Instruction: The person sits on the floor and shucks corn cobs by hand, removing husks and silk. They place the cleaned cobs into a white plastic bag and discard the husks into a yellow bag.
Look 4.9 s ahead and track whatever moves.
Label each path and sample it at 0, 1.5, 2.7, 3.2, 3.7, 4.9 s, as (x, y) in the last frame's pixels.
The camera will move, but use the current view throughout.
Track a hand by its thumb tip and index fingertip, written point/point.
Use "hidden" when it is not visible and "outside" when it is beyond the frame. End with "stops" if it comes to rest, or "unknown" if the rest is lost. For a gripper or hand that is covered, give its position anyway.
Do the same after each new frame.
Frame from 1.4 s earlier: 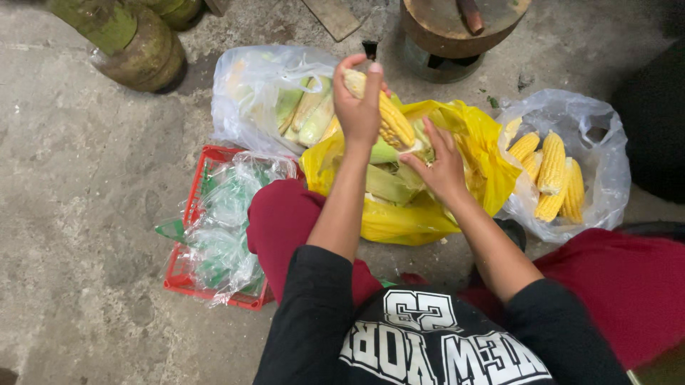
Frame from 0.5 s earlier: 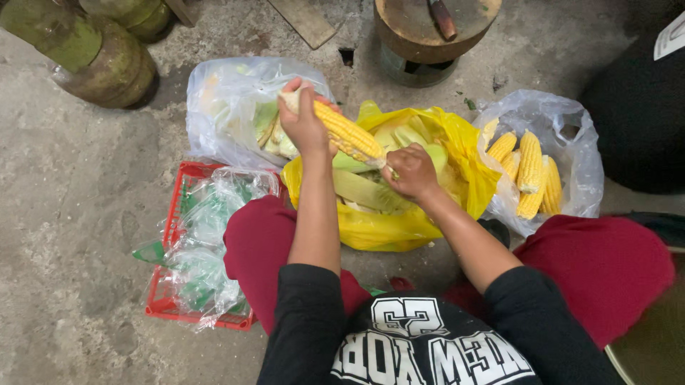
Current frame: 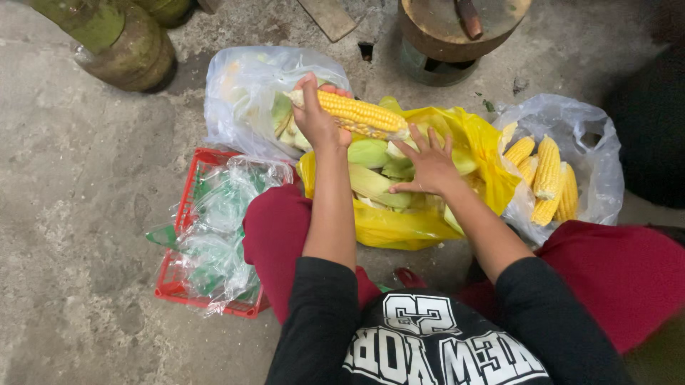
yellow corn cob with pale patches: (351, 113) (466, 108) (534, 87) (580, 89) (576, 171) (581, 183)
pale green corn husk: (405, 148) (423, 134) stops
left hand: (307, 78)/(310, 77) (417, 125)/(401, 98) (481, 152)/(474, 134) (476, 156)/(465, 140) (478, 144)/(468, 103) (503, 217)/(541, 190)
right hand: (393, 187)/(396, 139) (491, 130)/(469, 132) (528, 125)/(498, 111) (573, 120)/(553, 113) (590, 175)/(578, 174) (623, 160)/(628, 154)

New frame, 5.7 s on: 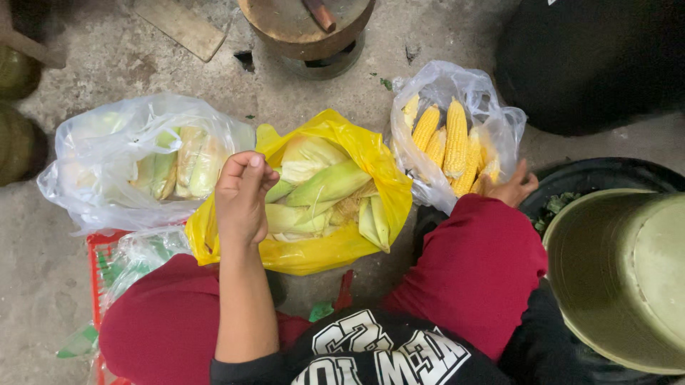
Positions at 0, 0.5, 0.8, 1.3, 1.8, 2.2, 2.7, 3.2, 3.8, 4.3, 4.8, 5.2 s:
ear of corn: (291, 219) (291, 219) (291, 219) (285, 218) (237, 201) (268, 203) (317, 201) (332, 209) (335, 223) (352, 205) (330, 198) (294, 200)
translucent white plastic bag: (457, 137) (456, 141) (469, 149) (432, 176) stops
green unhusked ear of corn: (326, 184) (326, 184) (326, 184) (326, 184) (372, 193) (344, 221) (344, 221) hidden hidden hidden hidden hidden
left hand: (256, 160)/(259, 159) (265, 183)/(261, 175) (278, 202)/(268, 209) (282, 202)/(283, 218) (263, 193)/(234, 185) (257, 191)/(251, 175) (313, 182)/(327, 176) (325, 186)/(334, 185) (328, 181)/(347, 179) (309, 190)/(312, 184) (344, 188)/(307, 169) (294, 145)/(257, 142)
right hand: (479, 182)/(518, 160) (520, 163)/(532, 143) (551, 175)/(556, 152) (386, 175)/(380, 144) (345, 228)/(339, 207) (348, 163)/(342, 156) (355, 146)/(339, 157) (347, 151)/(351, 167) (342, 162)/(317, 174) (390, 148)/(376, 154) (362, 158)/(358, 177) (314, 216)/(325, 232)

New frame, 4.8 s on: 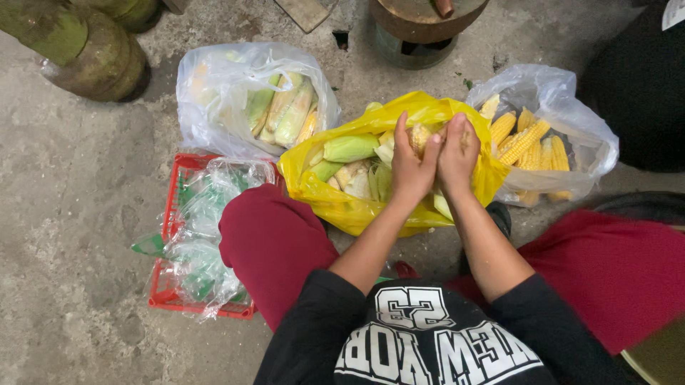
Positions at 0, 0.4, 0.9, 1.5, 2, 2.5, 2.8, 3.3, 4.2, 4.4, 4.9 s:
ear of corn: (425, 144) (396, 135) (337, 102) (382, 132) (419, 142) (338, 139) (315, 133) (382, 182) (402, 166) (409, 159) (438, 134)
yellow plastic bag: (393, 164) (393, 164) (393, 164) (393, 164) (393, 164) (393, 164) (393, 164) (406, 161) stops
pale green corn husk: hidden (414, 166) (372, 170) (358, 205) (366, 191) (373, 180) (379, 169) (426, 174) stops
left hand: (435, 143)/(401, 120) (392, 98)/(359, 88) (304, 51)/(281, 57) (377, 71)/(337, 36) (446, 121)/(427, 85) (302, 76)/(279, 63) (269, 76)/(239, 64) (372, 125)/(362, 114) (381, 105)/(386, 102) (379, 115)/(393, 100) (424, 132)/(418, 122)
right hand: (460, 118)/(448, 137) (414, 152)/(412, 175) (443, 192)/(440, 207) (403, 182)/(394, 157) (380, 172)/(389, 164) (377, 189)/(384, 178) (388, 184)/(394, 136) (428, 98)/(462, 82) (410, 193)/(402, 196) (412, 195)/(409, 188) (424, 181)/(457, 155)

